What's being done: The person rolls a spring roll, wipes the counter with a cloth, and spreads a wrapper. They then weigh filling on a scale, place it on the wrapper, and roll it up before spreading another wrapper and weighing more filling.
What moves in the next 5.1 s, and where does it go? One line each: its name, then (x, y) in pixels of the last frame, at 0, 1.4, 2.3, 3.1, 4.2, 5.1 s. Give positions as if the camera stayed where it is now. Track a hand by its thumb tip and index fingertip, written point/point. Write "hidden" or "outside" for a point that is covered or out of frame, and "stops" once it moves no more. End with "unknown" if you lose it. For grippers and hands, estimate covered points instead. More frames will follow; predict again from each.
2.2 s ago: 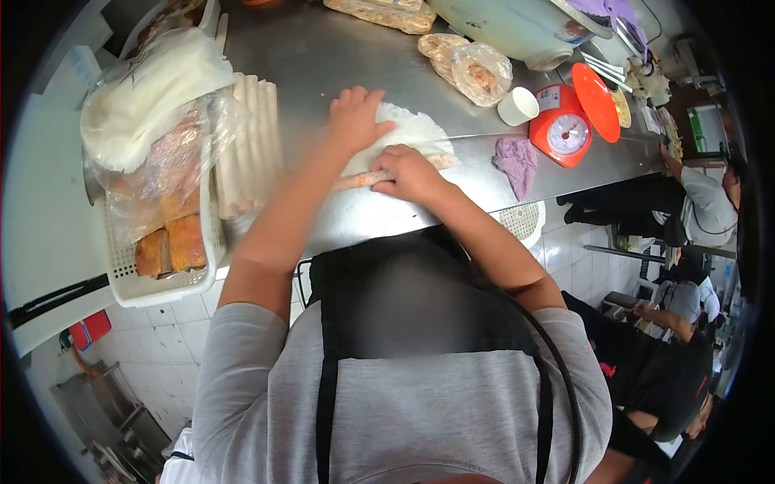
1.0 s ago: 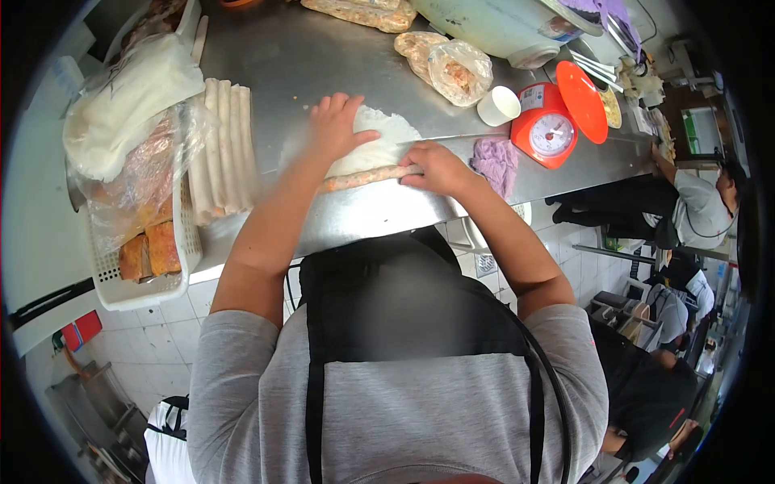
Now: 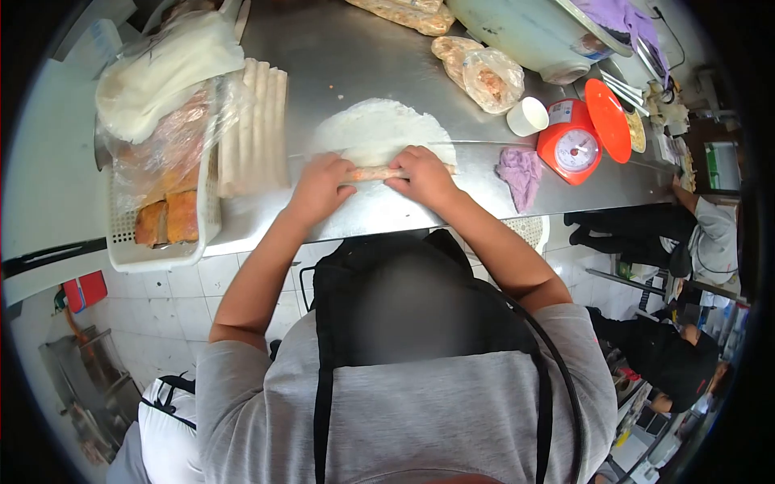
spring roll (white wrapper with filling): (375, 169) (377, 156) (385, 154) (377, 147) (381, 135) (388, 137)
left hand: (350, 189)/(351, 171) (362, 168)/(363, 156) (354, 162)/(351, 141) (366, 156)/(366, 143) (369, 146)/(372, 129) (355, 148)/(353, 133)
right hand: (390, 183)/(395, 168) (376, 168)/(373, 154) (444, 157)/(444, 146) (378, 159)/(374, 143) (400, 148)/(396, 132) (422, 149)/(422, 131)

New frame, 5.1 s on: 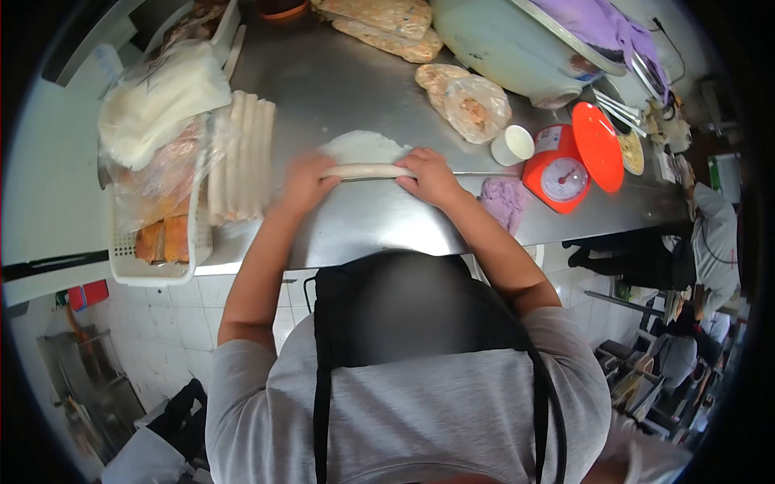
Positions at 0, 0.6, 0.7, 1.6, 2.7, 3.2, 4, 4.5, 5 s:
spring roll (white wrapper with filling): (367, 171) (368, 172) (368, 171) (365, 171) (330, 173) (328, 173) (336, 173) (371, 172) (361, 160)
left hand: (335, 181)/(333, 166) (357, 183)/(357, 166) (357, 182)/(357, 165) (355, 179)/(355, 167) (314, 182)/(303, 167) (312, 183)/(299, 166) (314, 184)/(299, 169) (340, 181)/(336, 163) (335, 163)/(335, 155)
right hand: (401, 182)/(401, 164) (499, 147)/(512, 125) (489, 145)/(475, 126) (423, 197)/(399, 153) (350, 189)/(335, 149) (352, 184)/(323, 144) (353, 175)/(329, 131) (403, 179)/(403, 167) (388, 161)/(388, 152)

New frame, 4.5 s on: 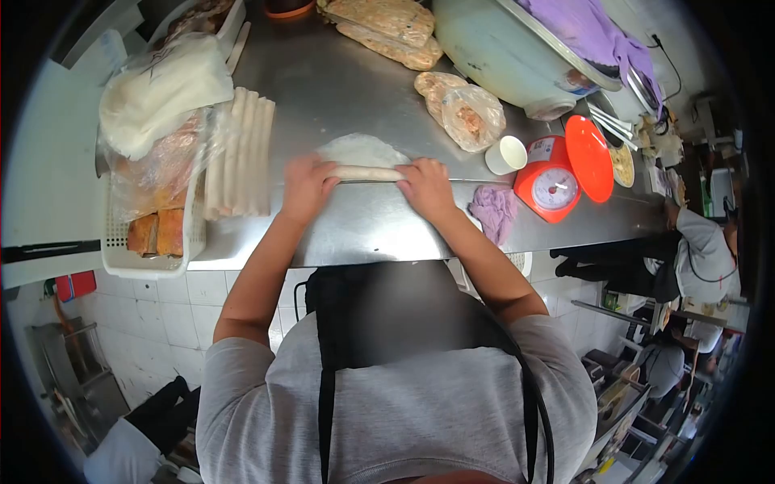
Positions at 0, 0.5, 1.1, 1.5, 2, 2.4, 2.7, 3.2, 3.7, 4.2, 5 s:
spring roll (white wrapper with filling): (367, 174) (358, 163) (358, 148) (359, 140) (359, 144) (348, 134) (349, 132) (397, 151) (432, 181) (442, 145) (441, 166)
left hand: (336, 182)/(333, 164) (332, 164)/(332, 156) (345, 151)/(345, 138) (349, 146)/(348, 134) (353, 150)/(354, 141) (327, 113)/(318, 100) (323, 154)/(339, 160) (408, 110)/(402, 110) (458, 178)/(458, 177) (454, 141)/(450, 125) (455, 171)/(451, 160)
right hand: (398, 183)/(398, 171) (384, 165)/(384, 156) (372, 154)/(368, 146) (368, 145)/(363, 135) (366, 151)/(362, 138) (367, 139)/(364, 119) (365, 144)/(360, 130) (426, 152)/(421, 121) (464, 158)/(455, 145) (458, 145)/(457, 141) (463, 175)/(463, 165)

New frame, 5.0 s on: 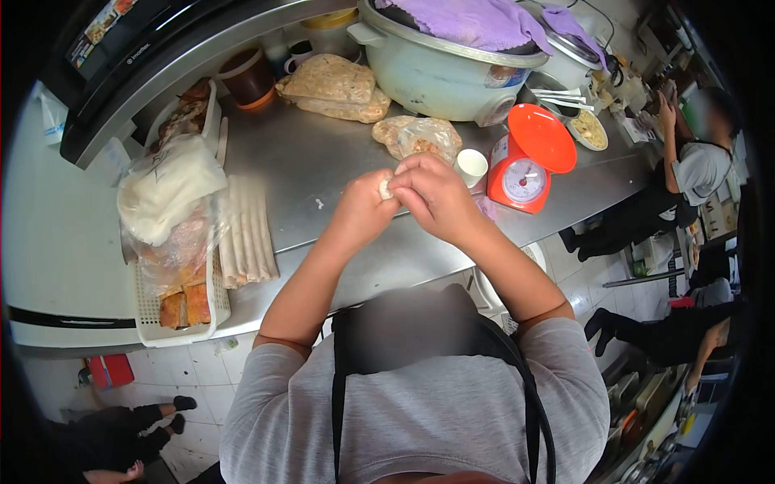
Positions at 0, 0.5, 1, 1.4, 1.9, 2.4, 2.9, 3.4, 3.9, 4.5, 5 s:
spring roll (white wrapper with filling): (385, 192) (390, 198) (396, 201) (376, 197) (419, 173) (400, 184) (403, 196) (405, 195) (405, 190) (402, 188) (395, 191)
left hand: (400, 193)/(396, 186) (417, 189)/(407, 190) (415, 196)/(412, 195) (317, 133)/(352, 147) (290, 178)/(375, 153) (425, 192)/(425, 185) (431, 195)/(424, 188) (428, 195)/(423, 189) (418, 189)/(418, 181) (421, 185)/(415, 161) (420, 188)/(420, 186)
right hand: (401, 192)/(397, 185) (420, 191)/(404, 185) (416, 199)/(405, 188) (379, 239)/(380, 227) (470, 144)/(459, 124) (431, 195)/(417, 172) (442, 205)/(417, 190) (445, 208)/(419, 190) (441, 213)/(415, 192) (393, 228)/(386, 193) (430, 184)/(423, 167)

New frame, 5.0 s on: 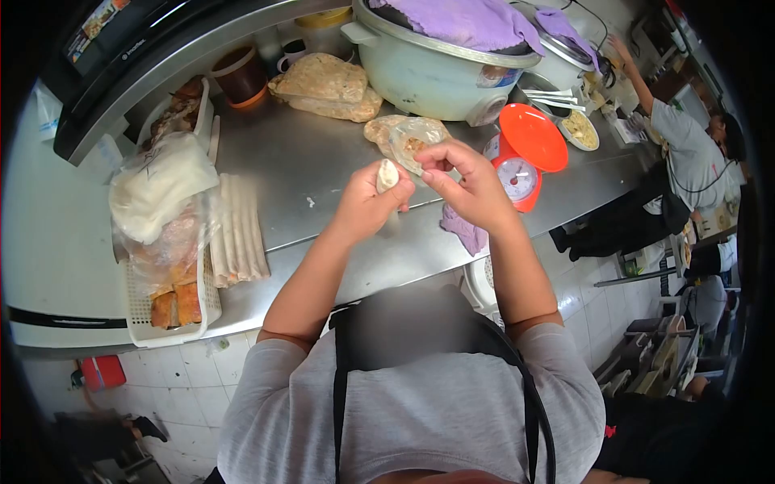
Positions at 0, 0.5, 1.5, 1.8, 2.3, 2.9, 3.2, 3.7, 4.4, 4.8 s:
spring roll (white wrapper with filling): (387, 188) (395, 200) (402, 199) (407, 196) (401, 197) (392, 199) (385, 206) (347, 209) (249, 186) (227, 131)
left hand: (412, 184)/(412, 183) (423, 201)/(421, 198) (431, 205)/(425, 202) (428, 204)/(424, 199) (425, 199)/(419, 191) (420, 188)/(414, 190) (388, 166)/(396, 169) (351, 228)/(358, 227) (243, 243)/(241, 228) (184, 291)/(186, 271)
right hand: (422, 181)/(415, 164) (413, 186)/(413, 181) (429, 202)/(416, 196) (426, 198)/(424, 185) (411, 202)/(417, 187) (398, 232)/(403, 190) (397, 211)/(384, 171) (338, 197)/(332, 192) (238, 165)/(239, 168) (221, 128)/(223, 126)

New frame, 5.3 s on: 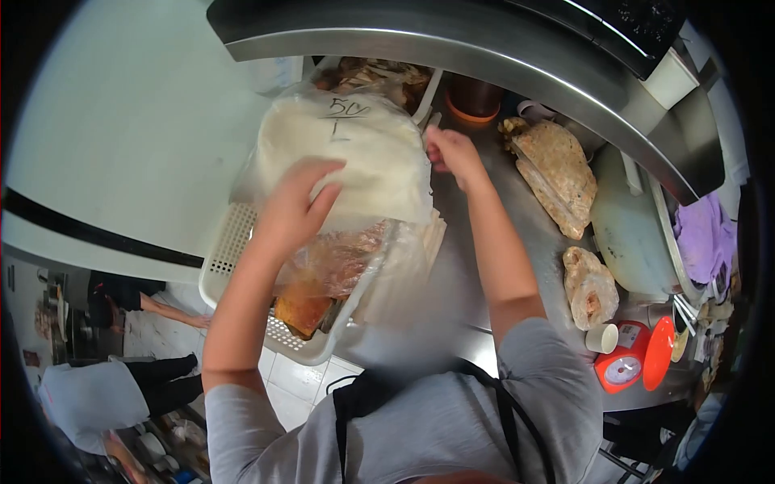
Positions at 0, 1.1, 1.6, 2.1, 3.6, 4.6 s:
round white wrapper sheet: hidden (608, 401) (573, 386) (518, 358) (535, 355) (535, 355)
left hand: (332, 188)/(335, 164) (614, 321)/(612, 307) (510, 320)/(518, 310) (462, 331)/(456, 300) (580, 279)/(579, 265) (583, 281)/(578, 271)
right hand: (424, 140)/(426, 145) (638, 324)/(639, 316) (515, 403)/(519, 393) (547, 356)/(556, 346) (581, 304)/(589, 294) (580, 312)/(585, 291)

